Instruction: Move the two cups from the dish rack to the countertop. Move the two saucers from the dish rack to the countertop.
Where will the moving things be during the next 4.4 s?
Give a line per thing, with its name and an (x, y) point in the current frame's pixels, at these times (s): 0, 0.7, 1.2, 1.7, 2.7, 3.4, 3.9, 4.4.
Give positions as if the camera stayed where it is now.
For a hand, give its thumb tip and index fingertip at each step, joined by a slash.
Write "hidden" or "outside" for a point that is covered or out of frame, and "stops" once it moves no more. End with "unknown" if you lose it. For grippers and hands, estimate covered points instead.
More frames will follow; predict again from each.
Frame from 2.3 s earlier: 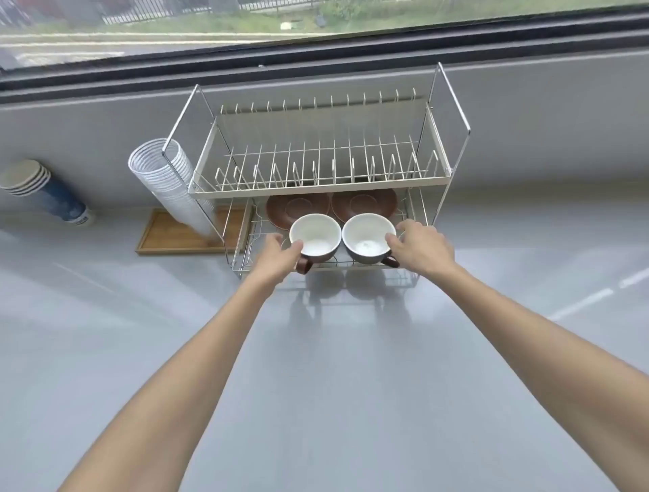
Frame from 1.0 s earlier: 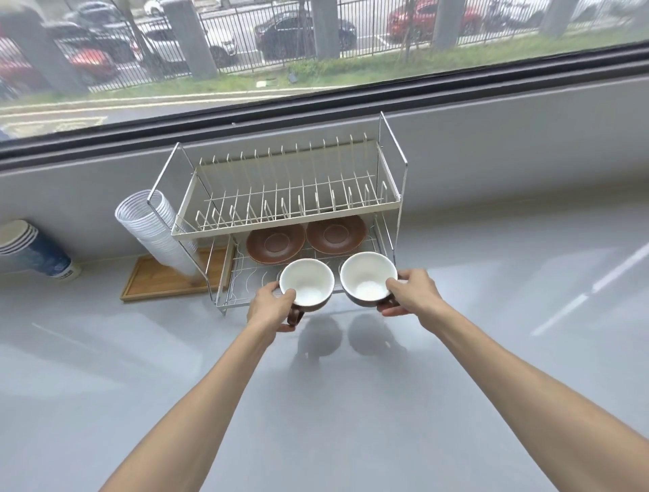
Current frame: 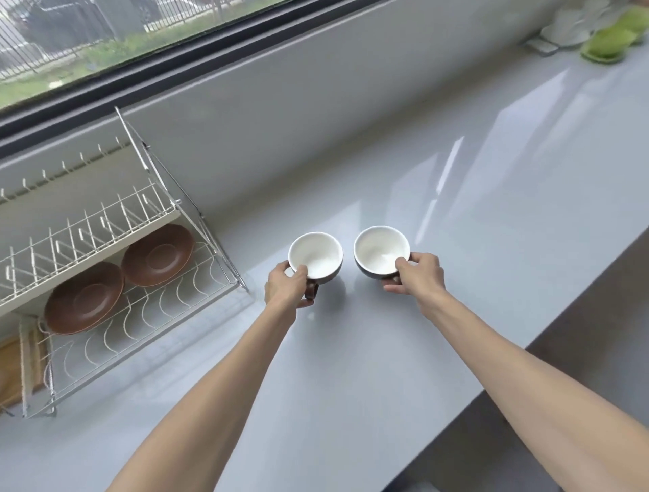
brown cup with white interior: (315, 259) (340, 248) stops
brown cup with white interior: (381, 253) (399, 243) stops
left hand: (300, 271)/(291, 261) (325, 260)/(318, 250) (324, 259)/(317, 251) (326, 260)/(317, 252) (217, 298)/(213, 283) (132, 310)/(109, 290) (139, 272)/(136, 286) (137, 273)/(149, 280)
right hand: (404, 266)/(401, 257) (417, 253)/(412, 246) (414, 255)/(411, 250) (412, 256)/(412, 248) (254, 286)/(253, 274) (153, 275)/(155, 249) (162, 254)/(173, 238) (170, 246)/(187, 234)

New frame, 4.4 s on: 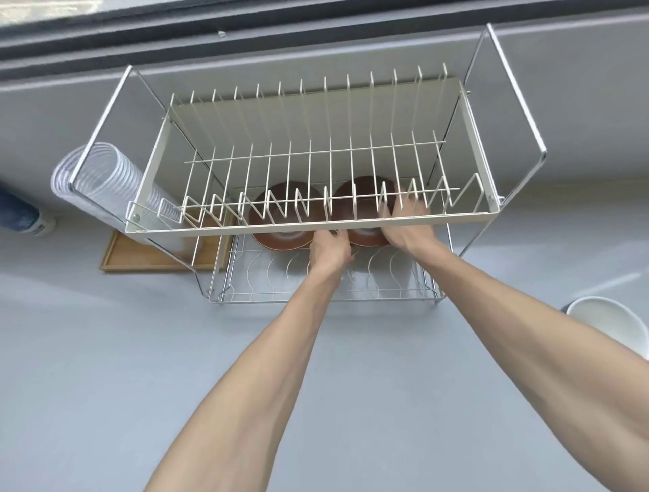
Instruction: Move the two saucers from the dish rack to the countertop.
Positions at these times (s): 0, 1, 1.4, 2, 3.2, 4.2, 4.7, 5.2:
brown saucer: (365, 211) (355, 266) (386, 315) (520, 400) outside outside stops
left hand: (344, 224)/(345, 233) (318, 279)/(314, 263) (346, 317)/(337, 295) (480, 380)/(472, 355) (621, 467)/(601, 432) (543, 419)/(530, 388) (331, 347)/(321, 309) (244, 288)/(232, 262)
right hand: (384, 210)/(400, 202) (388, 250)/(411, 244) (435, 310)/(447, 300) (584, 416)/(588, 409) outside outside (417, 343)/(423, 318) (322, 268)/(333, 242)

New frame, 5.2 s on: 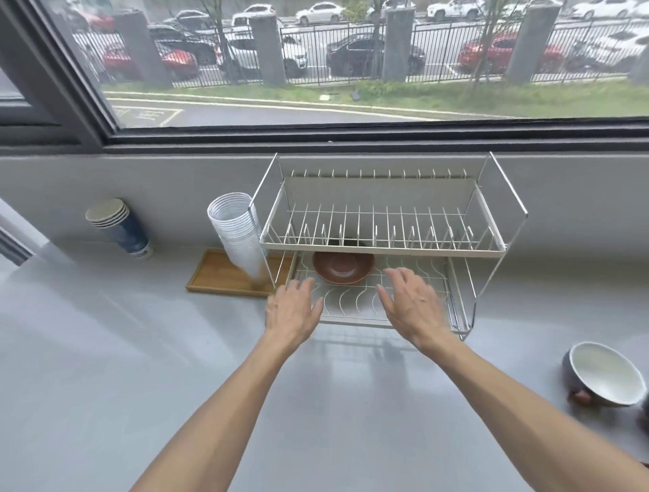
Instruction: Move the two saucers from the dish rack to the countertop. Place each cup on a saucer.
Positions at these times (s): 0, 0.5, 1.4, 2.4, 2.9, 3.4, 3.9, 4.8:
brown saucer: (343, 264) (343, 264) (348, 270) (398, 340) (482, 402) (524, 431) (518, 433) (515, 431)
left hand: (320, 297)/(310, 280) (328, 265)/(316, 256) (337, 267)/(322, 255) (386, 331)/(370, 319) (478, 389)/(456, 375) (526, 413)/(498, 393) (520, 415)/(489, 391) (594, 398)/(573, 370)
right hand: (380, 287)/(386, 272) (370, 259)/(377, 255) (365, 268)/(374, 267) (431, 334)/(437, 333) (530, 410)/(535, 409) (580, 446)/(585, 452) (574, 447)/(577, 454) outside

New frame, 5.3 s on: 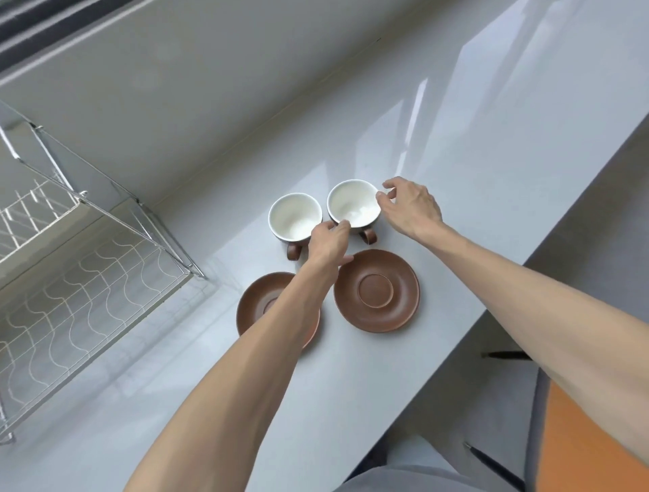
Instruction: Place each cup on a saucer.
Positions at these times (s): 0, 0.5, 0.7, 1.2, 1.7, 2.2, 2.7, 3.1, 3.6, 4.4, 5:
brown cup with white interior: (295, 219) (295, 219) (295, 219) (295, 219) (295, 219) (295, 219) (295, 219) (295, 219) (300, 219) (295, 229) (278, 290)
brown cup with white interior: (354, 205) (356, 206) (357, 208) (363, 214) (377, 276) (380, 290) stops
left hand: (345, 223)/(342, 224) (346, 224)/(342, 216) (344, 224)/(340, 216) (342, 229)/(333, 218) (355, 289)/(347, 274) (358, 301)/(350, 286) (356, 295)/(347, 280) (289, 252)/(292, 244) (265, 218)/(259, 213) (262, 246)/(262, 224) (248, 319)/(244, 296)
right hand: (381, 192)/(387, 185) (385, 200)/(380, 191) (387, 210)/(380, 199) (397, 220)/(388, 206) (414, 283)/(402, 274) (413, 298)/(402, 289) (410, 282)/(414, 269) (366, 227)/(369, 216) (311, 214)/(321, 212) (319, 225)/(311, 218) (300, 287)/(295, 274)

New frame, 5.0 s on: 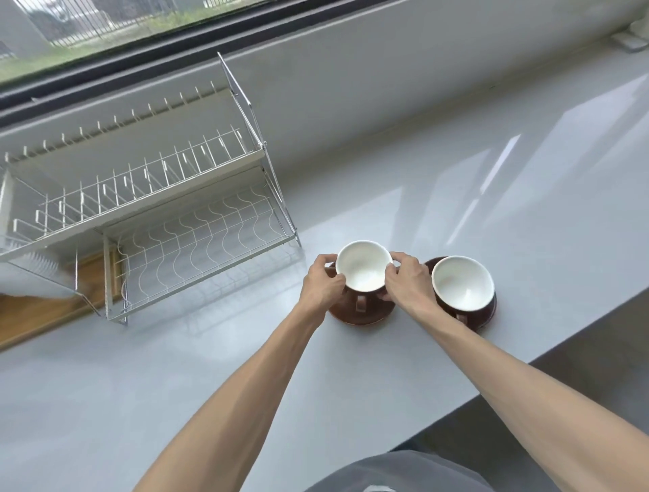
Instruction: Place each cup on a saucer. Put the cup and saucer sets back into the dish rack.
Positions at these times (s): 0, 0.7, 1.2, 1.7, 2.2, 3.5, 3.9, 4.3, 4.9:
brown cup with white interior: (364, 269) (359, 283) (359, 282) (359, 281) (340, 277) (226, 221) (227, 208) (229, 203) (234, 203)
brown saucer: (362, 295) (362, 295) (362, 295) (359, 293) (343, 290) (236, 236) (236, 224) (238, 219) (241, 216)
left hand: (341, 280)/(341, 261) (333, 295)/(334, 275) (331, 284)/(331, 273) (337, 278)/(332, 274) (315, 281)/(313, 271) (203, 230)/(200, 225) (203, 214)/(201, 211) (207, 209)/(206, 213) (211, 207)/(208, 216)
right hand: (392, 266)/(383, 258) (387, 279)/(375, 275) (386, 272)/(383, 269) (383, 274)/(376, 275) (362, 264)/(357, 260) (241, 200)/(236, 204) (241, 186)/(243, 193) (250, 189)/(252, 201) (258, 192)/(256, 203)

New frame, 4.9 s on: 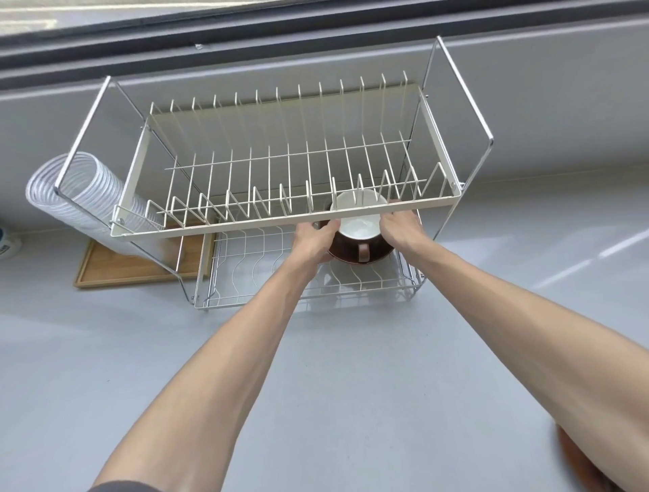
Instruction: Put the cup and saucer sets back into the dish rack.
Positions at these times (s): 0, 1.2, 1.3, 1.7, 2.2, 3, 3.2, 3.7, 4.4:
brown cup with white interior: outside outside outside outside outside outside (648, 472) (523, 423) (334, 357)
brown saucer: (585, 462) (585, 462) (585, 462) (585, 462) (602, 456) (600, 458) (584, 451) (490, 408) (338, 351)
left hand: (337, 220)/(326, 225) (526, 363)/(509, 318) (568, 384)/(550, 337) outside/(615, 375) (637, 438)/(594, 395) (619, 441)/(597, 412) (600, 431)/(577, 402) (484, 392)/(470, 367) (302, 338)/(299, 329)
right hand: (395, 218)/(385, 228) (562, 360)/(586, 324) (613, 385)/(642, 351) outside outside outside outside (565, 397)/(548, 419) (367, 326)/(360, 337)

